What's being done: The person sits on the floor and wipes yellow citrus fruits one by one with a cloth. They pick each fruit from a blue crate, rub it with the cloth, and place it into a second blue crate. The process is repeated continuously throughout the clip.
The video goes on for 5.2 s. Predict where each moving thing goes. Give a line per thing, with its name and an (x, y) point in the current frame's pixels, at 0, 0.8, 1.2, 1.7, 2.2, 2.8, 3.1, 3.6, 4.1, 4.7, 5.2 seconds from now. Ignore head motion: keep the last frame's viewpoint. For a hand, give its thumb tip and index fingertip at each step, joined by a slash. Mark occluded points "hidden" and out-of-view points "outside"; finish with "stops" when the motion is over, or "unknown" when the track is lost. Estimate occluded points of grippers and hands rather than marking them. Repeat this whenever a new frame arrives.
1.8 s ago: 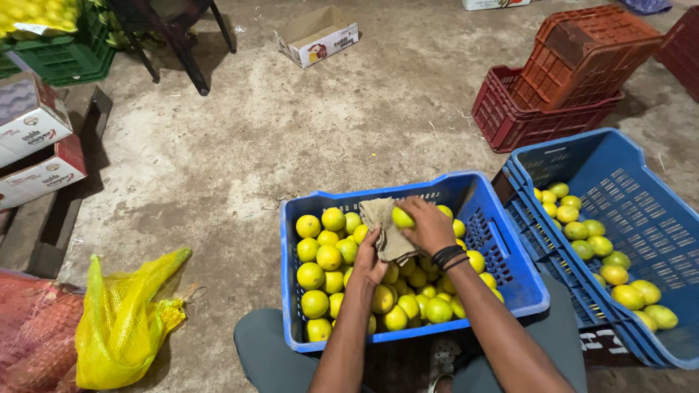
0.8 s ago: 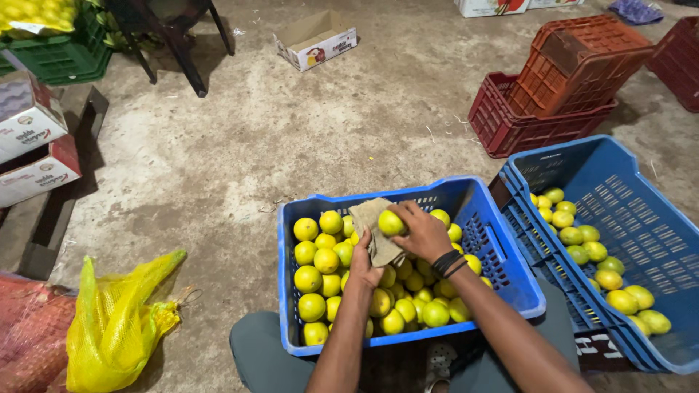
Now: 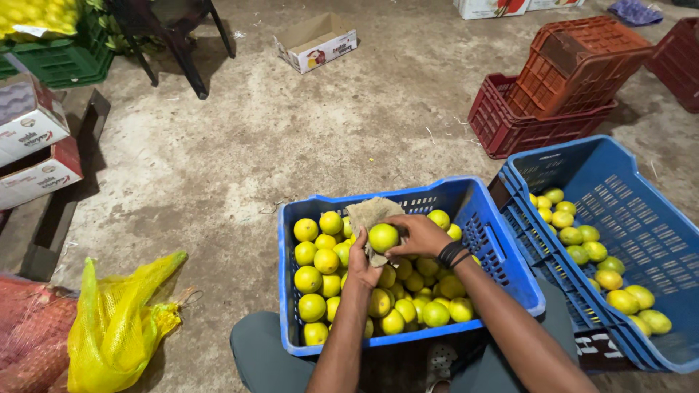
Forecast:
beige cloth: (374, 221) (370, 221) (369, 221) (373, 221) (379, 221) (379, 221) (375, 222) (376, 222) (378, 227) (379, 226) (390, 233)
yellow-green citrus fruit: (383, 237) (381, 233) (383, 232) (384, 240) (389, 242) (386, 243) (384, 240) (385, 244) (391, 245) (392, 243) (396, 251)
left hand: (362, 223)/(385, 220) (359, 225)/(379, 218) (360, 227)/(378, 219) (359, 225)/(382, 220) (368, 229)/(387, 225) (364, 227)/(386, 224) (363, 229)/(384, 224) (363, 230)/(383, 225) (370, 231)/(388, 225) (369, 229)/(388, 224) (377, 233)/(399, 230)
right hand: (387, 254)/(381, 219) (384, 245)/(381, 215) (385, 248)/(377, 217) (388, 254)/(376, 225) (389, 257)/(380, 227) (385, 255)/(381, 225) (385, 257)/(379, 224) (383, 257)/(382, 226) (385, 258)/(388, 228) (391, 257)/(387, 229) (399, 262)/(391, 236)

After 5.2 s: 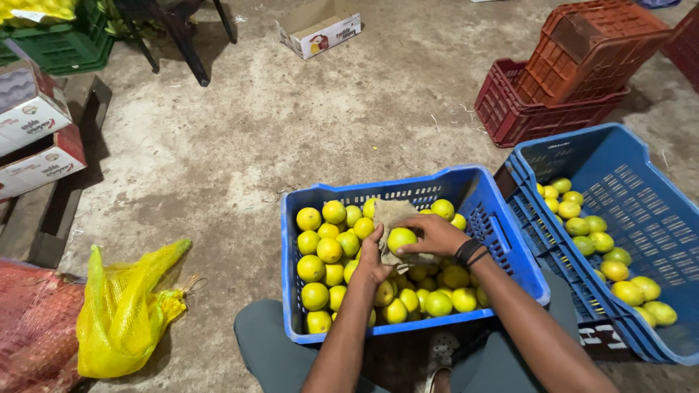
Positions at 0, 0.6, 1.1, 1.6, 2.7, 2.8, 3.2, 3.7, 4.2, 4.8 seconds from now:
beige cloth: (394, 223) (392, 234) (387, 225) (387, 217) (389, 220) (391, 219) (391, 216) (383, 217) stops
yellow-green citrus fruit: (401, 241) (399, 230) (396, 229) (394, 227) (403, 231) (403, 241) (439, 251) (596, 240) stops
left hand: (381, 223)/(403, 220) (377, 222)/(400, 218) (372, 221)/(396, 217) (366, 218)/(388, 210) (374, 221)/(395, 214) (374, 223)/(395, 216) (360, 218)/(384, 208) (349, 216)/(369, 201) (351, 217)/(368, 205) (353, 220)/(371, 210)
right hand: (403, 252)/(396, 226) (405, 249)/(395, 221) (402, 249)/(392, 220) (395, 246)/(397, 211) (399, 245)/(392, 218) (395, 247)/(393, 219) (431, 270)/(431, 237) (530, 230)/(543, 218) (433, 261)/(435, 238) (433, 228)/(434, 211)

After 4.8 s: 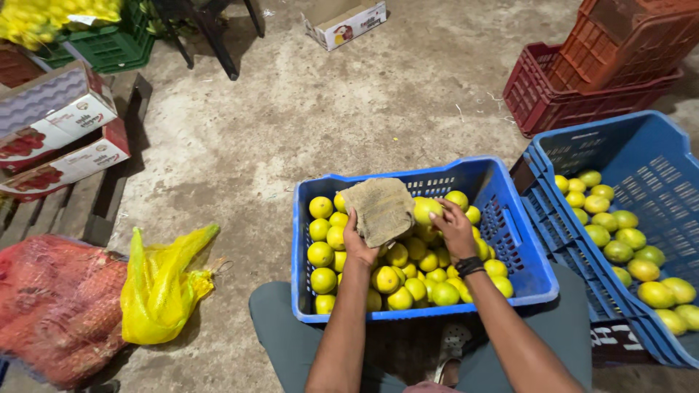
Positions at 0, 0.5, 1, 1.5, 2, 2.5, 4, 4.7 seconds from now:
yellow citrus fruit: (428, 212) (380, 230) (381, 225) (381, 221) (380, 220) (378, 218) (384, 214) (382, 211)
left hand: (351, 208)/(371, 199) (356, 207)/(377, 203) (359, 204)/(381, 200) (353, 205)/(376, 195) (353, 204)/(375, 193) (353, 204)/(375, 195) (365, 204)/(382, 199) (357, 209)/(374, 198)
right hand: (430, 218)/(433, 201) (377, 241)/(376, 213) (382, 238)/(376, 210) (383, 229)/(383, 207) (385, 229)/(381, 204) (378, 229)/(376, 202) (381, 226)/(386, 201) (382, 211)/(384, 194)

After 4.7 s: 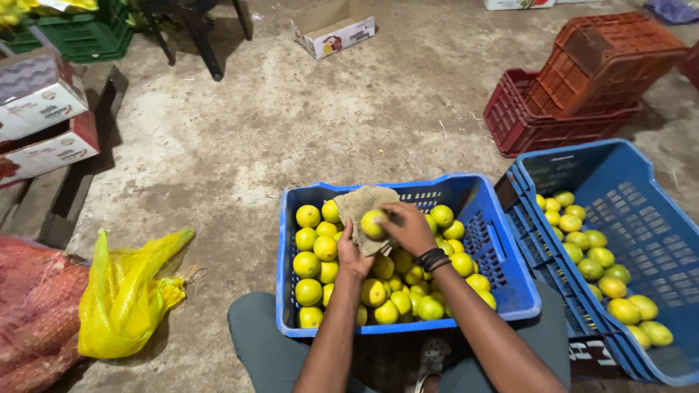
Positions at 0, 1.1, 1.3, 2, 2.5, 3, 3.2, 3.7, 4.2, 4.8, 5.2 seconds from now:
yellow citrus fruit: (375, 224) (390, 217) (383, 225) (378, 229) (381, 223) (382, 223) (382, 223) (382, 222) (377, 227) (373, 229) (380, 224)
left hand: (348, 220)/(365, 210) (360, 218)/(377, 211) (362, 220)/(377, 213) (358, 221)/(374, 215) (357, 222)/(374, 214) (355, 221)/(373, 212) (357, 221)/(374, 213) (355, 217)/(373, 210) stops
right hand: (375, 224)/(377, 206) (387, 223)/(397, 204) (377, 239)/(382, 212) (375, 235)/(378, 212) (384, 227)/(391, 205) (380, 228)/(387, 208) (376, 238)/(382, 207) (378, 234)/(384, 210) (373, 241)/(376, 214) (368, 241)/(375, 217) (375, 233)/(382, 209)

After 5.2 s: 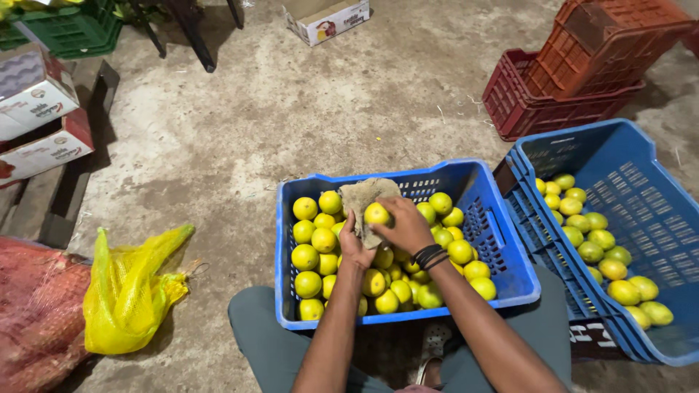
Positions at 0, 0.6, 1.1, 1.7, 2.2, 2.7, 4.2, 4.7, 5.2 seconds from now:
yellow citrus fruit: (377, 215) (376, 219) (376, 217) (371, 221) (432, 182) (603, 233) stops
right hand: (371, 224)/(378, 200) (372, 232)/(376, 207) (374, 228)/(379, 203) (374, 229)/(373, 205) (430, 199)/(445, 176) (442, 210)/(445, 193) (380, 224)/(377, 196) (375, 225)/(382, 197) (377, 223)/(389, 197)

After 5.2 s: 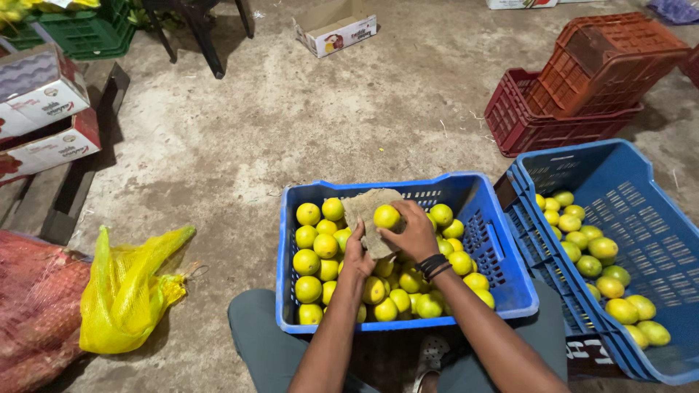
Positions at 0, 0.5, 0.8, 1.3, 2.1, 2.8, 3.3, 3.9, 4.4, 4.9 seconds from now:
yellow citrus fruit: (387, 217) (375, 243) (389, 218) (381, 226) (378, 221) (366, 231) (367, 230) (373, 227) (373, 234) (380, 236)
left hand: (359, 220)/(375, 215) (360, 218)/(387, 222) (358, 220)/(375, 212) (352, 221)/(368, 212) (352, 216)/(370, 208) (346, 215)/(371, 213) (346, 216)/(370, 211) (351, 217)/(374, 211) (352, 216)/(378, 215) (358, 217)/(380, 214)
right hand: (380, 229)/(392, 205) (374, 251)/(375, 231) (385, 235)/(391, 207) (380, 242)/(384, 213) (371, 230)/(383, 208) (364, 238)/(366, 218) (371, 232)/(372, 215) (369, 229)/(375, 210) (371, 246)/(372, 205) (376, 247)/(375, 222)

